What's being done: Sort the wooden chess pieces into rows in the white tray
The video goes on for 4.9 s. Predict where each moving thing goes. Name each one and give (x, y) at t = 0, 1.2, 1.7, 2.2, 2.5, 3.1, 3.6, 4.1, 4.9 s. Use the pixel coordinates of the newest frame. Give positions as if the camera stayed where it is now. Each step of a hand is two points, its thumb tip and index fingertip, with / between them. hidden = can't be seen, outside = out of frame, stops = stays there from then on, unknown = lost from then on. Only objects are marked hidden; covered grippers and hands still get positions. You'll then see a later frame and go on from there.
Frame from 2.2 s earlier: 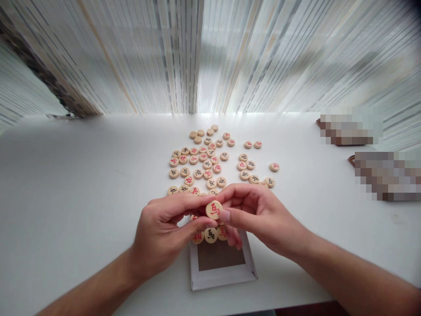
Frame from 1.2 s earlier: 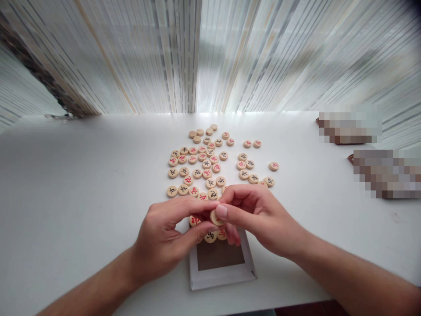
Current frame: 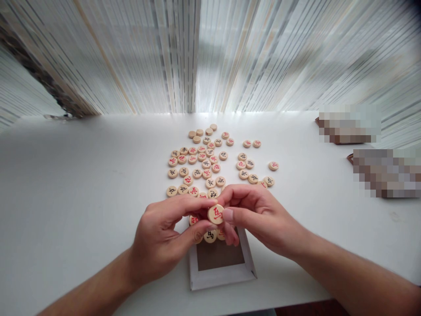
wooden chess piece with red horse character: (216, 214) (219, 216) (219, 213) (216, 214) (215, 210) (211, 204) stops
left hand: (213, 223)/(220, 206) (213, 224)/(223, 210) (216, 224)/(227, 212) (211, 222)/(222, 207) (210, 220)/(221, 200) (204, 211)/(208, 199) (206, 213)/(207, 200) (208, 207)/(213, 195) (208, 209)/(214, 191)
right hand: (212, 226)/(218, 217) (208, 247)/(220, 217) (210, 232)/(222, 221) (214, 242)/(219, 217) (215, 209)/(214, 214) (217, 209)/(207, 205) (214, 213)/(210, 203) (213, 215)/(210, 201) (213, 206)/(203, 193)

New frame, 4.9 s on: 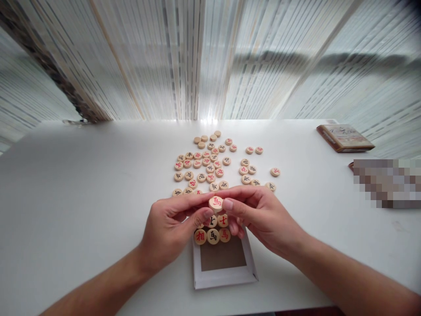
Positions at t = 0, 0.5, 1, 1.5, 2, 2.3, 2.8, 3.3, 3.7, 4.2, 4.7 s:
wooden chess piece with red horse character: (216, 204) (216, 202) (217, 205) (218, 206) (218, 208) (217, 208) (216, 204) (222, 212) (220, 210) (224, 213) (218, 208)
left hand: (213, 210)/(219, 194) (213, 208)/(218, 194) (212, 209)/(215, 198) (217, 218)/(221, 198) (219, 218)/(220, 200) (218, 218)/(221, 199) (213, 212)/(218, 196) (217, 218)/(224, 206) (216, 217)/(222, 204) (216, 223)/(226, 207) (217, 217)/(221, 202)
right hand: (218, 206)/(209, 196) (218, 211)/(211, 195) (218, 209)/(220, 212) (218, 208)/(216, 207) (216, 224)/(210, 205) (215, 221)/(210, 206) (217, 215)/(214, 207) (213, 221)/(222, 215) (214, 218)/(220, 215) (212, 228)/(224, 216) (214, 220)/(214, 212)

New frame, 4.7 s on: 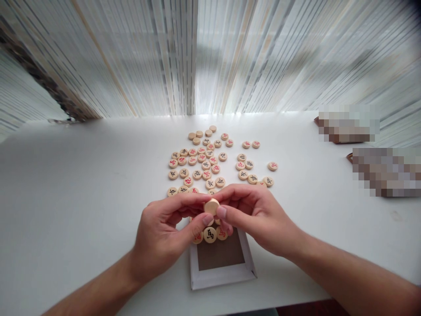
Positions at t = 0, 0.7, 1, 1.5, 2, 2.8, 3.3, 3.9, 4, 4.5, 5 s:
wooden chess piece with red horse character: (212, 207) (210, 204) (211, 206) (210, 204) (211, 207) (224, 233) stops
left hand: (212, 216)/(216, 200) (210, 212)/(211, 197) (209, 212)/(213, 203) (211, 216)/(212, 196) (212, 214)/(216, 197) (201, 200)/(208, 197) (202, 201)/(208, 198) (192, 187)/(196, 183) (185, 180)/(189, 176) (181, 177)/(185, 175) (184, 181)/(187, 179)
right hand: (207, 221)/(209, 211) (207, 232)/(210, 201) (208, 221)/(211, 210) (209, 215)/(207, 199) (213, 215)/(208, 211) (231, 241)/(225, 240) (229, 239)/(221, 238) (248, 173)/(246, 177) (248, 159)/(246, 163) (252, 164)/(250, 166) (251, 166)/(248, 169)

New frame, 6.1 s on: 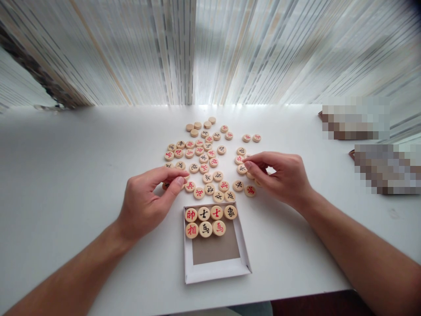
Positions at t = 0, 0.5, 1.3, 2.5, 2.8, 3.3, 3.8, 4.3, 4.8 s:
left hand: (183, 178)/(187, 177) (184, 178)/(187, 177) (186, 181)/(188, 177) (187, 182)/(190, 177) (187, 182)/(190, 176) (179, 176)/(182, 173) (178, 174)/(179, 170) (180, 176)/(181, 172) (181, 177)/(183, 174)
right hand: (247, 164)/(243, 168) (247, 164)/(243, 168) (258, 151)/(255, 160) (241, 173)/(238, 172) (247, 166)/(240, 165) (251, 158)/(247, 161) (243, 172)/(237, 168) (241, 177)/(228, 171) (242, 173)/(241, 173)

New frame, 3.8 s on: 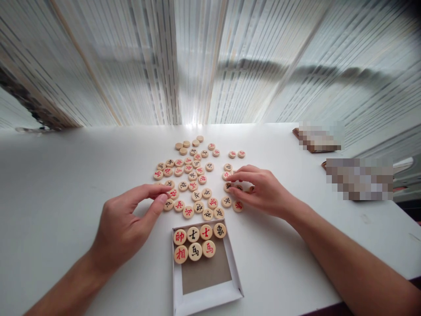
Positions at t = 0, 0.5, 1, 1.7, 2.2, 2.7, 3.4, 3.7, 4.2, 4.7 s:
wooden chess piece with black chariot character: (228, 187) (228, 187) (228, 190) (196, 236) (201, 237) (200, 235) (207, 236) (213, 240) (208, 238) (211, 247)
left hand: (167, 195)/(169, 190) (170, 197)/(171, 192) (170, 198)/(172, 194) (209, 232)/(206, 221) (207, 234)/(209, 222) (205, 236)/(210, 220) (207, 239)/(217, 224) (211, 246)/(219, 233) (211, 245)/(213, 226) (216, 262)/(221, 239)
right hand: (232, 188)/(225, 184) (230, 194)/(217, 187) (230, 189)/(229, 190) (206, 235)/(205, 220) (209, 242)/(208, 227) (209, 233)/(199, 220) (207, 260)/(202, 225) (206, 264)/(213, 237) (212, 254)/(210, 230) (213, 279)/(208, 241)

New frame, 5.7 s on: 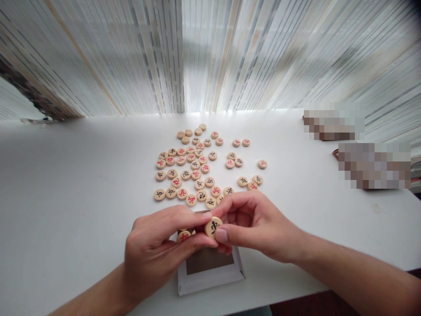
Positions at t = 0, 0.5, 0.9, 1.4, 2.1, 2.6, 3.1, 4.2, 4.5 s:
wooden chess piece with black chariot character: (214, 227) (219, 230) (220, 234) (215, 231) (211, 223) (212, 219) (210, 218) stops
left hand: (216, 244)/(221, 221) (217, 248)/(227, 230) (217, 249)/(224, 233) (216, 245)/(221, 225) (209, 233)/(217, 217) (201, 225)/(211, 218) (209, 227)/(211, 214) (210, 226)/(210, 209) (208, 225)/(211, 206)
right hand: (215, 255)/(210, 227) (216, 270)/(219, 235) (219, 284)/(218, 235) (216, 261)/(215, 229) (213, 238)/(203, 219) (215, 226)/(205, 218) (214, 233)/(207, 208) (213, 238)/(207, 209) (213, 234)/(203, 206)

